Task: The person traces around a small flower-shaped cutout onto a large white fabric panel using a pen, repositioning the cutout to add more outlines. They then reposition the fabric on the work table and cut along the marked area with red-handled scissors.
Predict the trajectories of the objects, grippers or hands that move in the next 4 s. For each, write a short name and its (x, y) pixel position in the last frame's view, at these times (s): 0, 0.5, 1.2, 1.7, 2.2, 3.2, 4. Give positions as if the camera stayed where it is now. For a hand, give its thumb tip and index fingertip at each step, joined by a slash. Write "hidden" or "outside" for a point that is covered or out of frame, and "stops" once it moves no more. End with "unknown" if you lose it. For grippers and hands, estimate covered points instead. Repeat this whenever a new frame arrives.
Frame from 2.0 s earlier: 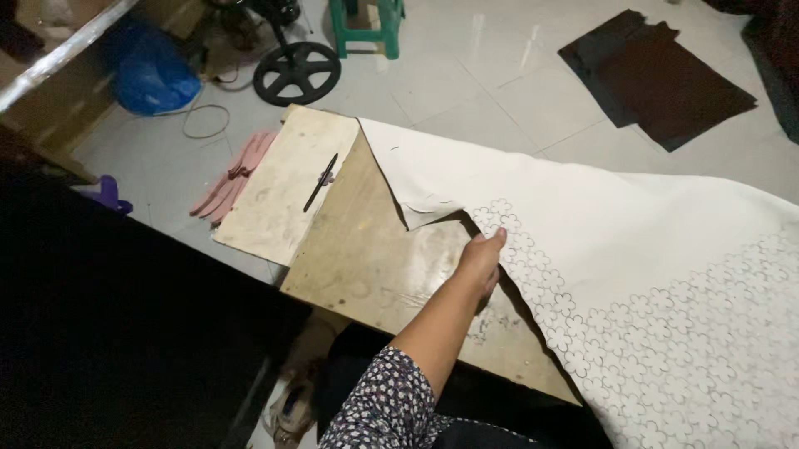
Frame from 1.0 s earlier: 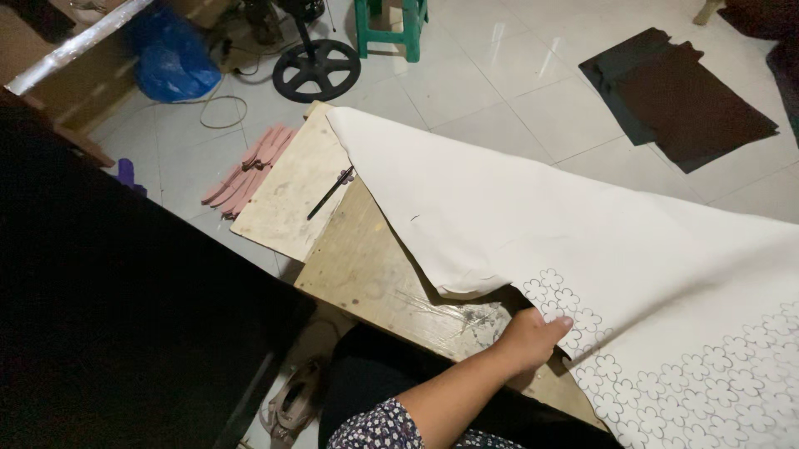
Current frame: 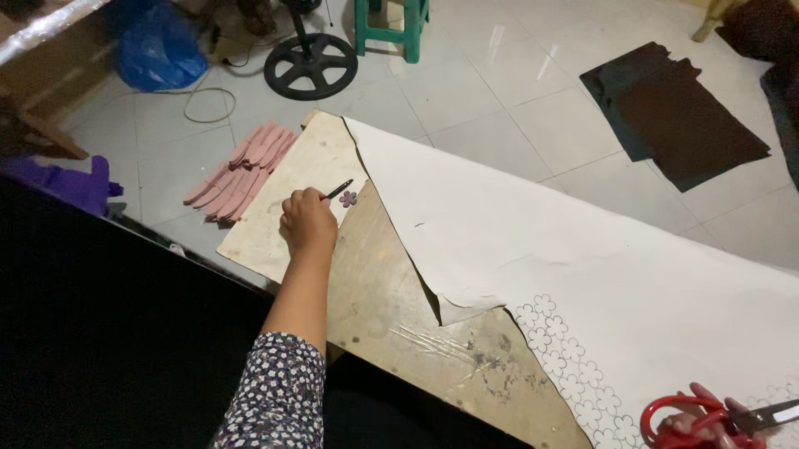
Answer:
white fabric panel with flower outlines: (662, 331) (662, 331) (662, 331) (662, 331) (662, 331) (676, 383) (661, 344)
red-handled scissors: (739, 422) (740, 423) (735, 428) (748, 432) (749, 435) outside outside
black pen: (335, 192) (337, 181) outside hidden hidden hidden hidden
left hand: (330, 197)/(323, 192) (357, 198)/(338, 193) outside (496, 385)/(488, 353) (489, 371)/(479, 348) (457, 253)/(440, 248) (315, 308)/(300, 291)
right hand: (715, 386)/(725, 360) (718, 410)/(727, 387) (709, 437)/(727, 412) (714, 438)/(732, 410) (711, 442)/(732, 411) outside outside/(688, 448)

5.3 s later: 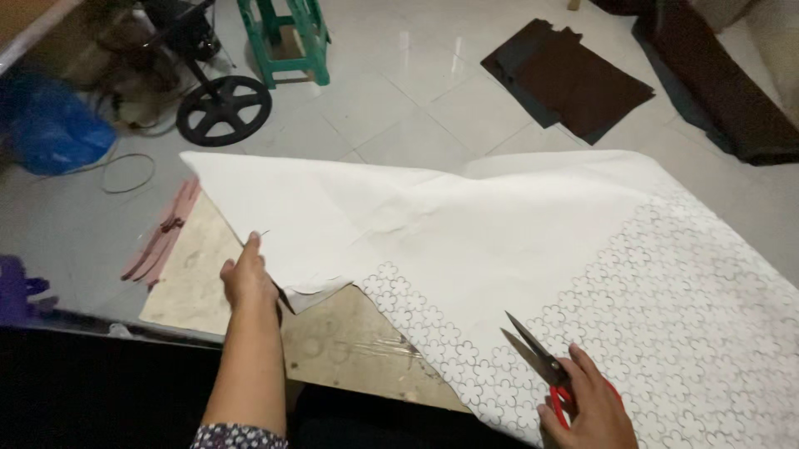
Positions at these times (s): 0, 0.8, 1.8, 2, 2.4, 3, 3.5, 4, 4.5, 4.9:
white fabric panel with flower outlines: (549, 274) (490, 265) (465, 274) (465, 274) (465, 274) (465, 274) (465, 274) (465, 274) (465, 274) (482, 275)
red-handled scissors: (553, 375) (528, 363) (421, 377) (425, 380) (496, 346) (510, 356) (576, 371) (585, 388) (543, 362) (509, 347)
left hand: (253, 233)/(229, 258) (139, 194)/(160, 164) (302, 275)/(245, 251) (351, 288)/(310, 259) (364, 302)/(316, 265) (367, 308)/(318, 270) (364, 311)/(318, 273) (357, 310)/(312, 273) (337, 291)/(295, 258) (322, 262)/(285, 272)
right hand: (542, 407)/(564, 355) (512, 391)/(535, 346) (421, 416)/(420, 364) (421, 423)/(423, 368) (467, 385)/(507, 335) (520, 407)/(541, 388) (551, 389)/(561, 388) (553, 400)/(560, 390) (517, 373)/(525, 360) (487, 358)/(498, 344)

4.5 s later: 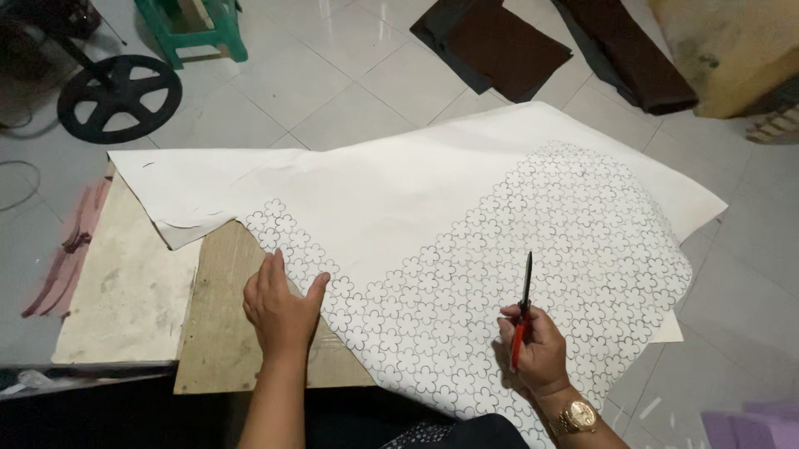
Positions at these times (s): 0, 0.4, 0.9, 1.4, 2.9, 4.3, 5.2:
white fabric panel with flower outlines: (468, 247) (479, 243) (475, 252) (433, 246) (481, 244) (473, 249) (474, 265)
red-handled scissors: (523, 309) (495, 302) (541, 349) (591, 372) (524, 345) (518, 330) (520, 319)
left hand: (327, 279)/(278, 253) (306, 253)/(264, 269) (268, 248)/(275, 251) (258, 270)/(269, 268) (355, 380)/(359, 371) (377, 387)/(382, 377) (378, 416)/(343, 396)
right hand: (503, 323)/(507, 311) (477, 315)/(484, 301) (528, 353)/(533, 333) (558, 380)/(567, 383) (517, 374)/(521, 352) (523, 361)/(531, 342) (521, 348)/(534, 333)

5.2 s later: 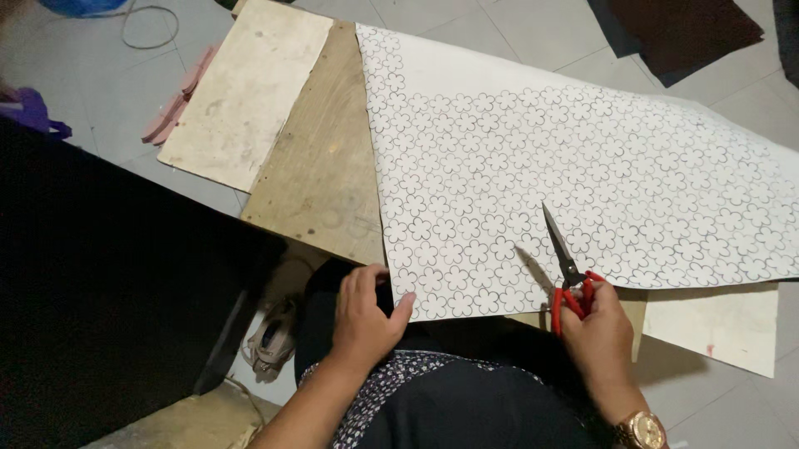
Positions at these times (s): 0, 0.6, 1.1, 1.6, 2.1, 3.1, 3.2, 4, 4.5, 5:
red-handled scissors: (572, 276) (564, 279) (569, 282) (577, 284) (570, 283) (556, 283) (556, 284) (557, 280) (553, 277) (556, 283)
left hand: (408, 298)/(385, 272) (411, 285)/(377, 212) (408, 285)/(383, 220) (408, 283)/(393, 222) (410, 257)/(389, 242) (403, 168)/(377, 160) (402, 161)/(376, 158) (412, 204)/(390, 160) (420, 276)/(408, 238) (402, 323)/(404, 274)
right hand: (561, 301)/(581, 293) (557, 303)/(577, 294) (562, 307)/(580, 295) (567, 306)/(588, 292) (562, 306)/(581, 293) (551, 307)/(570, 297) (550, 306)/(569, 295) (549, 304)/(569, 293) (545, 299)/(566, 289) (549, 307)/(570, 296)

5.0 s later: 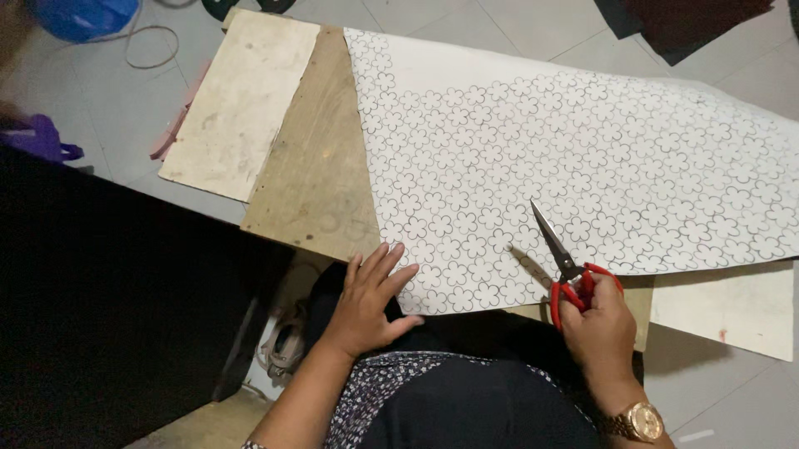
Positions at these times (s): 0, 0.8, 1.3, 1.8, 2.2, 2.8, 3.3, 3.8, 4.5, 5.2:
left hand: (414, 318)/(412, 269) (399, 305)/(409, 285) (394, 303)/(404, 282) (395, 301)/(405, 275) (387, 305)/(403, 280) (393, 254)/(387, 210) (397, 215)/(383, 192) (402, 179)/(381, 189) (400, 143)/(374, 113) (427, 270)/(421, 242)

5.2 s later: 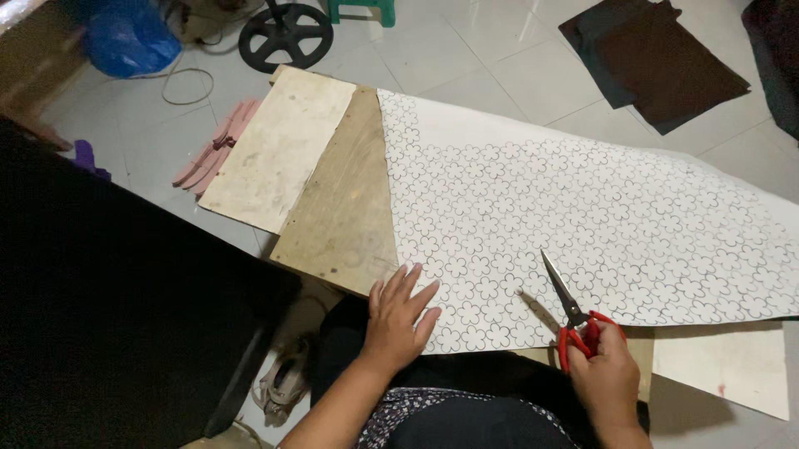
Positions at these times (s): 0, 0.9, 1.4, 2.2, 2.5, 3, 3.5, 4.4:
white fabric panel with flower outlines: (564, 224) (563, 225) (557, 225) (547, 228) (547, 229) (549, 225) (555, 225) (549, 229)
red-handled scissors: (576, 318) (577, 306) (583, 319) (562, 431) (544, 408) (477, 357) (475, 345) (462, 358)
left hand: (436, 311)/(432, 283) (428, 325)/(439, 318) (440, 325)/(448, 318) (455, 314)/(460, 307) (466, 313)/(469, 300) (449, 292)/(450, 274) (450, 291)/(453, 272) (443, 295)/(441, 276)
right hand: (570, 339)/(589, 327) (568, 331)/(587, 323) (572, 344)/(592, 335) (588, 430)/outside (562, 401)/outside (493, 366)/(451, 396) (482, 356)/(448, 379) (462, 371)/(442, 395)

